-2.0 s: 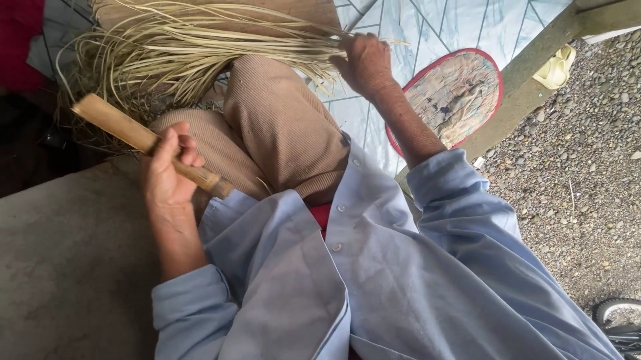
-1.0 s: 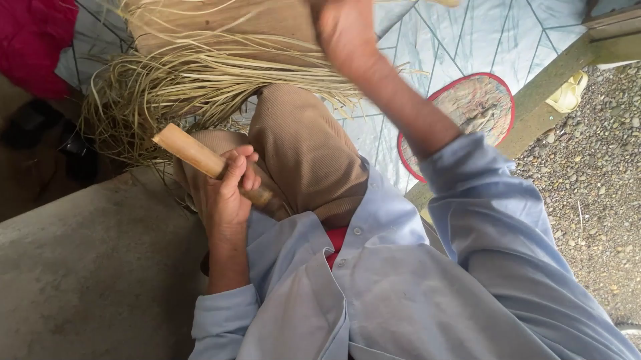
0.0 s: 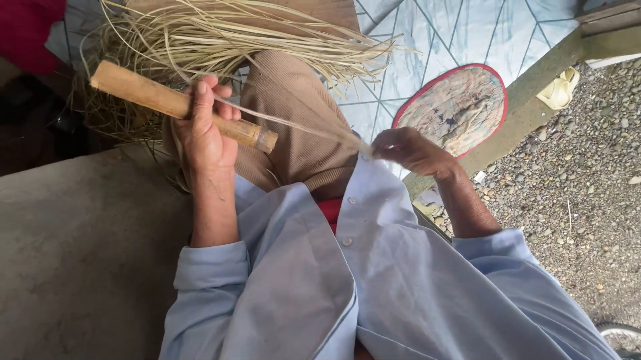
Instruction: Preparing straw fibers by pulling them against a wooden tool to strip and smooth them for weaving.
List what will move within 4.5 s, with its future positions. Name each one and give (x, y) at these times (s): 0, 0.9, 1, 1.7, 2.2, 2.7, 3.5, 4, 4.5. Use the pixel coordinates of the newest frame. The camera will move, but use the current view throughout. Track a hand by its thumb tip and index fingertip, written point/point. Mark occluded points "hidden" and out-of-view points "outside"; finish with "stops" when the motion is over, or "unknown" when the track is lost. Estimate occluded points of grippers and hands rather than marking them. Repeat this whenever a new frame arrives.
flat wooden scraping stick: (183, 107) (118, 112) (70, 117) (165, 125) (284, 119) (249, 95) (131, 114) (306, 124) (253, 86)
small bunch of straw fibers: (235, 106) (307, 79) (297, 83) (229, 119) (224, 120) (258, 132) (209, 123) (230, 125) (230, 120)
left hand: (199, 85)/(209, 82) (108, 86)/(112, 79) (68, 91)/(68, 83) (209, 122)/(214, 121) (301, 117)/(284, 133) (257, 89)/(257, 110) (154, 102)/(156, 110) (322, 129)/(306, 136) (261, 85)/(265, 103)
right hand: (376, 149)/(370, 149) (567, 72)/(576, 75) (601, 72)/(607, 74) (286, 144)/(295, 157) (292, 153)/(299, 167) (330, 178)/(331, 189) (325, 153)/(329, 165) (316, 146)/(322, 149) (309, 178)/(306, 186)

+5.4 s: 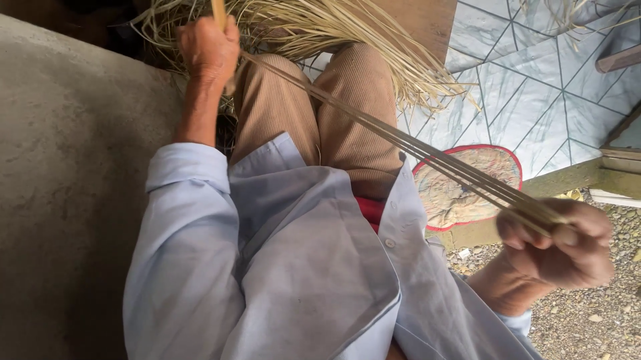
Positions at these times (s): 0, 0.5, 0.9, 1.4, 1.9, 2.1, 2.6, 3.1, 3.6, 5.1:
flat wooden scraping stick: (220, 25) (367, 148) (356, 87) (219, 26) (378, 121) (390, 128) (343, 50) (214, 24) (384, 154) (239, 18)
small bunch of straw fibers: (346, 108) (317, 96) (305, 80) (304, 105) (324, 84) (325, 92) (348, 95) (331, 116) (326, 89) (326, 101)
left hand: (230, 17)/(229, 36) (393, 143)/(394, 129) (369, 71)/(360, 81) (226, 9)/(227, 25) (388, 128)/(365, 132) (405, 129)/(380, 136) (354, 49)/(344, 67) (225, 10)/(223, 38) (418, 148)/(412, 142) (264, 12)/(259, 30)
right hand: (560, 232)/(556, 242) (406, 142)/(395, 150) (383, 132)/(380, 149) (402, 206)/(407, 226) (379, 159)/(384, 162) (370, 146)/(383, 155) (387, 174)/(379, 176) (498, 216)/(494, 205) (412, 140)/(407, 150) (409, 187)/(404, 189)

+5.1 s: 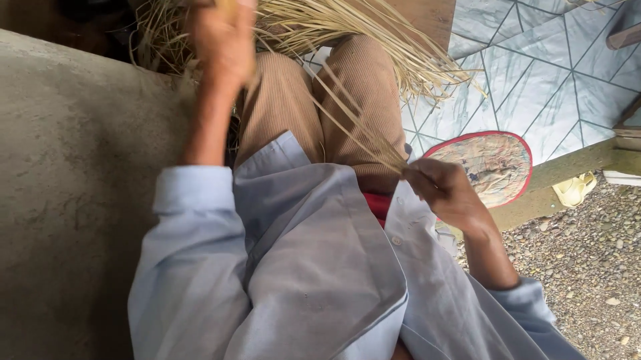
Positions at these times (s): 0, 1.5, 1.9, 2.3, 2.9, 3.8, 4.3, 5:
flat wooden scraping stick: (228, 15) (322, 48) (364, 85) (261, 42) (358, 87) (358, 142) (264, 43) (401, 138)
small bunch of straw fibers: (320, 95) (454, 111) (306, 86) (285, 79) (306, 91) (319, 85) (315, 92) (333, 101)
left hand: (253, 7)/(249, 26) (334, 48)/(323, 73) (376, 94)/(353, 111) (274, 42)/(266, 51) (366, 91)/(348, 103) (377, 136)/(379, 129) (278, 30)/(281, 40) (407, 146)/(390, 152)

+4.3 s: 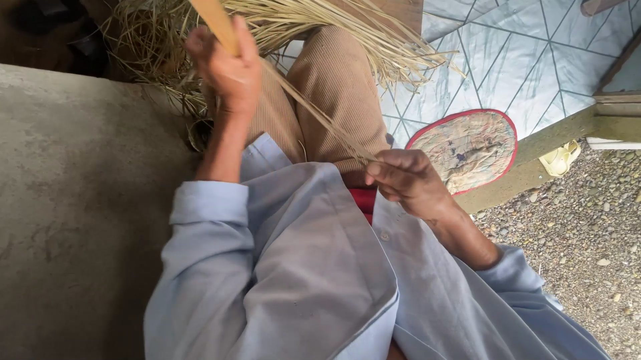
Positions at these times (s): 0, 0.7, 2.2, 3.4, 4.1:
flat wooden scraping stick: (226, 38) (381, 124) (390, 117) (386, 138) (211, 15)
small bunch of straw fibers: (285, 85) (307, 93) (304, 96) (308, 86) (292, 72)
left hand: (240, 23)/(245, 33) (388, 133)/(372, 140) (397, 122)/(377, 133) (413, 134)/(398, 121) (235, 6)/(232, 14)
right hand: (374, 167)/(372, 182) (367, 154)/(364, 160) (378, 146)/(378, 161) (407, 136)/(400, 141) (399, 170)/(395, 179)

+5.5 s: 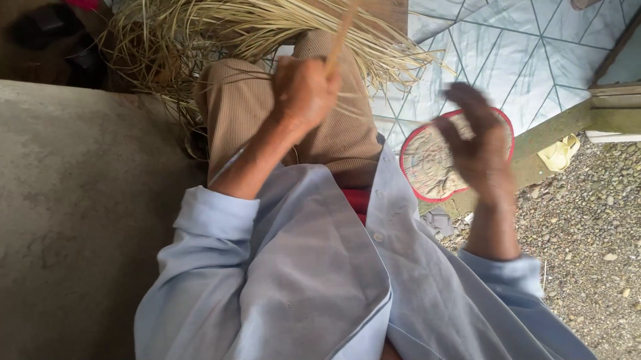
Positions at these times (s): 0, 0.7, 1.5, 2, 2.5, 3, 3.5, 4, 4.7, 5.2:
flat wooden scraping stick: (332, 62) (376, 90) (237, 33) (375, 142) (224, 35) (335, 85) (318, 60) (232, 39) (292, 45) (337, 91)
small bunch of straw fibers: (270, 77) (298, 90) (273, 85) (299, 92) (274, 76) (282, 102) (309, 103) (266, 100) (301, 95) (262, 89)
left hand: (336, 69)/(327, 87) (381, 100)/(364, 110) (242, 33)/(238, 52) (392, 138)/(387, 126) (233, 19)/(236, 41) (340, 98)/(316, 113) (320, 69)/(315, 83) (248, 39)/(238, 61) (300, 56)/(291, 70) (345, 96)/(332, 112)
right hand: (432, 125)/(442, 93) (357, 122)/(364, 138) (408, 173)/(409, 186) (396, 133)/(400, 140) (377, 164)/(378, 178) (364, 158)/(359, 157) (380, 163)/(376, 170) (395, 169)/(392, 175) (411, 172)/(401, 180) (343, 128)/(348, 114)

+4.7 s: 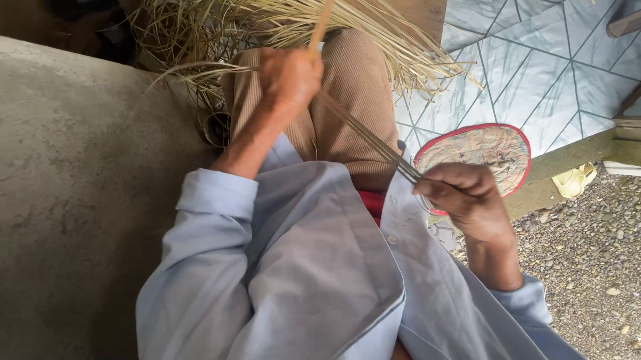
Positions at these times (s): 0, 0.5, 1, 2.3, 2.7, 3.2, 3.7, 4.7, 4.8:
flat wooden scraping stick: (314, 45) (356, 94) (343, 75) (358, 110) (225, 23) (395, 135) (289, 41) (325, 75) (285, 46)
small bunch of straw fibers: (320, 95) (283, 86) (291, 93) (345, 109) (304, 89) (321, 106) (312, 97) (357, 113) (325, 86)
left hand: (321, 57)/(310, 70) (363, 99)/(349, 114) (350, 85)/(336, 95) (373, 93)/(371, 92) (243, 4)/(253, 31) (394, 148)/(390, 146) (295, 42)/(283, 57) (346, 70)/(342, 61) (304, 37)/(303, 42)
right hand: (426, 181)/(415, 188) (361, 131)/(366, 117) (363, 146)/(365, 163) (396, 149)/(389, 163) (401, 186)/(403, 200) (385, 161)/(385, 161) (403, 182)/(402, 191) (397, 159)/(397, 172) (397, 171)/(398, 184)

